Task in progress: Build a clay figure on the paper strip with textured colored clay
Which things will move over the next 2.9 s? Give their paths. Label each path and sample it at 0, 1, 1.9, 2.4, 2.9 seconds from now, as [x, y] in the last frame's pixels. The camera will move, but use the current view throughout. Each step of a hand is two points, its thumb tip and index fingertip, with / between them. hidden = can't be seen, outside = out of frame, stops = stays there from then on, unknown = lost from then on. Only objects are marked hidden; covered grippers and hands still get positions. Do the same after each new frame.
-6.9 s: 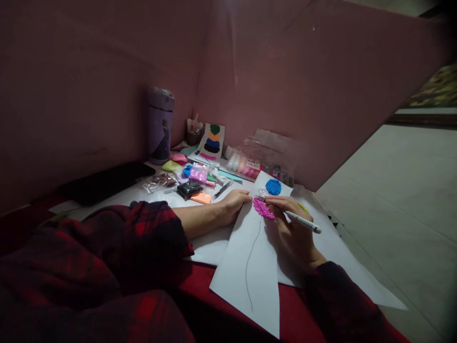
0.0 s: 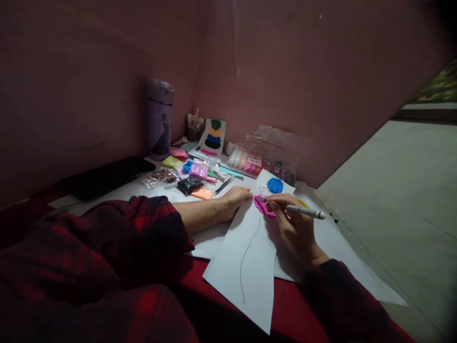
metal fork with white patterned handle: [293, 208] [295, 211] [311, 205] [310, 196] [305, 197]
left hand: [256, 187]/[258, 190] [254, 201]/[252, 197] [253, 200]/[254, 195] [257, 188]/[257, 191] [253, 193]/[256, 194]
right hand: [272, 202]/[268, 203] [274, 204]/[268, 205] [290, 197]/[283, 197] [293, 194]/[288, 197] [288, 195]/[284, 197]

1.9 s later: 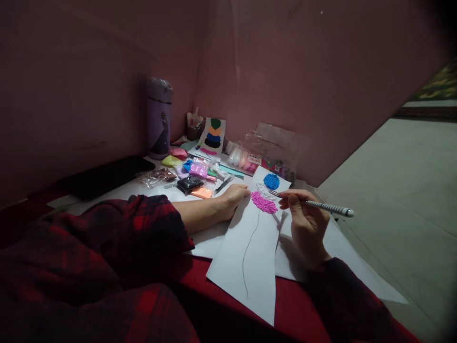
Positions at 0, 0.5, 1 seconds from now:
metal fork with white patterned handle: [311, 203] [311, 195] [306, 195]
left hand: [253, 199]/[254, 194] [258, 187]/[257, 190] [253, 192]/[257, 193]

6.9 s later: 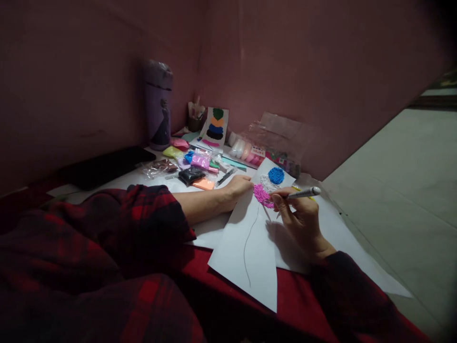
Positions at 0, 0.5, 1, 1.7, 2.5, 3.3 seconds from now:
metal fork with white patterned handle: [292, 195] [291, 196] [290, 196] [289, 196] [278, 201] [296, 189]
right hand: [275, 197]/[272, 198] [275, 197]/[271, 199] [274, 197]/[271, 200] [274, 198]/[269, 200] [267, 202]/[264, 205] [274, 192]/[272, 195]

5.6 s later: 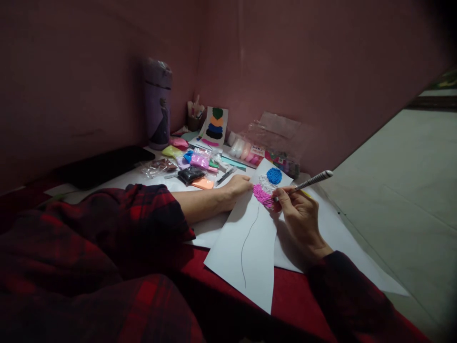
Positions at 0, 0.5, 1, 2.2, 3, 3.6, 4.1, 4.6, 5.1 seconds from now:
metal fork with white patterned handle: [301, 186] [302, 185] [301, 186] [314, 185] [294, 188] hidden hidden [272, 191] [272, 191]
right hand: [278, 189]/[274, 197] [280, 188]/[276, 195] [278, 188]/[275, 196] [291, 185]/[286, 191] [286, 188]/[280, 194] [281, 196]/[277, 197] [282, 183]/[271, 185] unknown

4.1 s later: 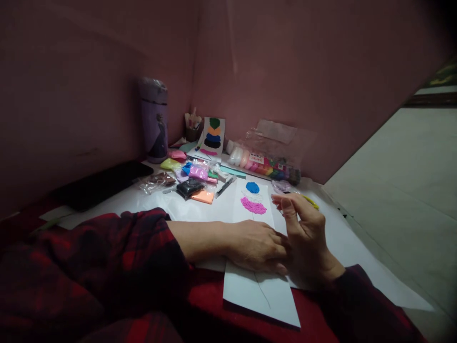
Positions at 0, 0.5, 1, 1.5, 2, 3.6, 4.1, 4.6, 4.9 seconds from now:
black clay packet: [190, 188] [190, 188] [190, 188] [190, 188] hidden [258, 208] stops

